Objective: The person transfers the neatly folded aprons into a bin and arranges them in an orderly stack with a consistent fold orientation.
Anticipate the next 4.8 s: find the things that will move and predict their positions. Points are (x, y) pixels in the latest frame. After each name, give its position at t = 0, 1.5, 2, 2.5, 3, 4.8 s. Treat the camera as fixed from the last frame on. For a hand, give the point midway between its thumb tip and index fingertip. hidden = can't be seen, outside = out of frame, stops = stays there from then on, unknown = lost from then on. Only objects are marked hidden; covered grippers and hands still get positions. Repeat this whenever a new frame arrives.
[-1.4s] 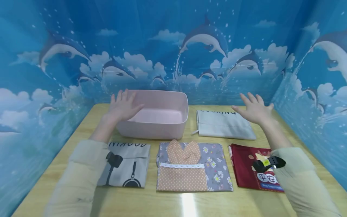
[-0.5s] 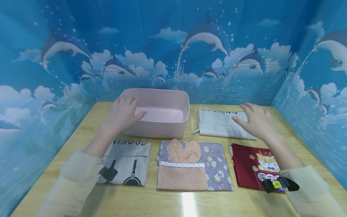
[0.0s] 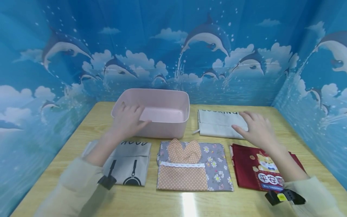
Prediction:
left hand: (146, 114) (154, 142) (157, 146) (162, 148) stops
right hand: (236, 119) (229, 142) (226, 146) (223, 150) (223, 152) (223, 153)

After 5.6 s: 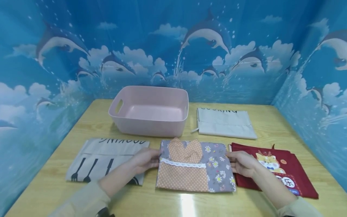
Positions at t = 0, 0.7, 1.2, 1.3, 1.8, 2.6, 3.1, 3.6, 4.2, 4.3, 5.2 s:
purple floral apron with peach bow: (195, 166) (194, 164) (190, 161) (189, 161) (185, 158) (182, 150) (176, 139) (171, 127) (167, 119) (167, 118) (162, 108)
left hand: (163, 152) (160, 150) (155, 147) (155, 147) (148, 142) (142, 134) (137, 124) (134, 111) (131, 105) (131, 104) (127, 96)
right hand: (222, 155) (225, 153) (223, 152) (223, 152) (220, 150) (218, 142) (213, 130) (208, 118) (204, 110) (203, 109) (197, 98)

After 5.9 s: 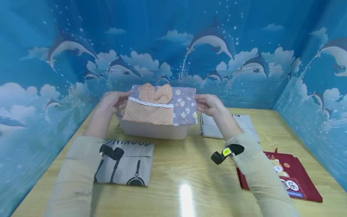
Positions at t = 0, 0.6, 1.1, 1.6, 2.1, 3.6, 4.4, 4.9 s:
purple floral apron with peach bow: (162, 105) (159, 104) (157, 103) (157, 105) (156, 105) (160, 115) stops
left hand: (128, 92) (128, 92) (126, 91) (127, 92) (125, 92) (133, 97) (137, 102) (134, 106)
right hand: (194, 96) (191, 94) (187, 95) (186, 96) (185, 97) (177, 99) (177, 106) (175, 114)

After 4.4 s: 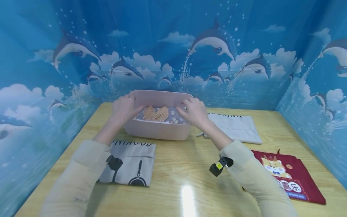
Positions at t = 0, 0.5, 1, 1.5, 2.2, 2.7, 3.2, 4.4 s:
left hand: (139, 102) (135, 106) (132, 110) (119, 119) (105, 129) (97, 138) (93, 147) (93, 148)
right hand: (178, 106) (176, 114) (173, 123) (167, 131) (161, 141) (158, 146) (156, 151) (153, 154)

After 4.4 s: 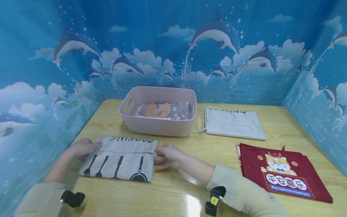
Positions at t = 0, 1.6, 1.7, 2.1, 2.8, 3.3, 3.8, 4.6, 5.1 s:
gray cooking apron with utensil print: (120, 158) (122, 157) (121, 157) (121, 154) (120, 151) (120, 146) (122, 142) (135, 132) (143, 125)
right hand: (154, 151) (149, 151) (150, 151) (151, 148) (153, 145) (155, 141) (160, 135) (173, 125) (179, 117)

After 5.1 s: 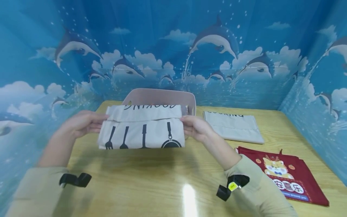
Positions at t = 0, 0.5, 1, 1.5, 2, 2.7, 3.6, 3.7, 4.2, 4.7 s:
gray cooking apron with utensil print: (143, 126) (150, 118) (155, 112) (158, 108) (160, 104) (159, 102) (159, 103) (160, 104) (161, 115) (161, 115)
left hand: (109, 117) (118, 108) (123, 102) (126, 99) (128, 96) (129, 93) (130, 92) (131, 92) (128, 93) (136, 95)
right hand: (179, 119) (185, 111) (189, 107) (191, 104) (192, 99) stops

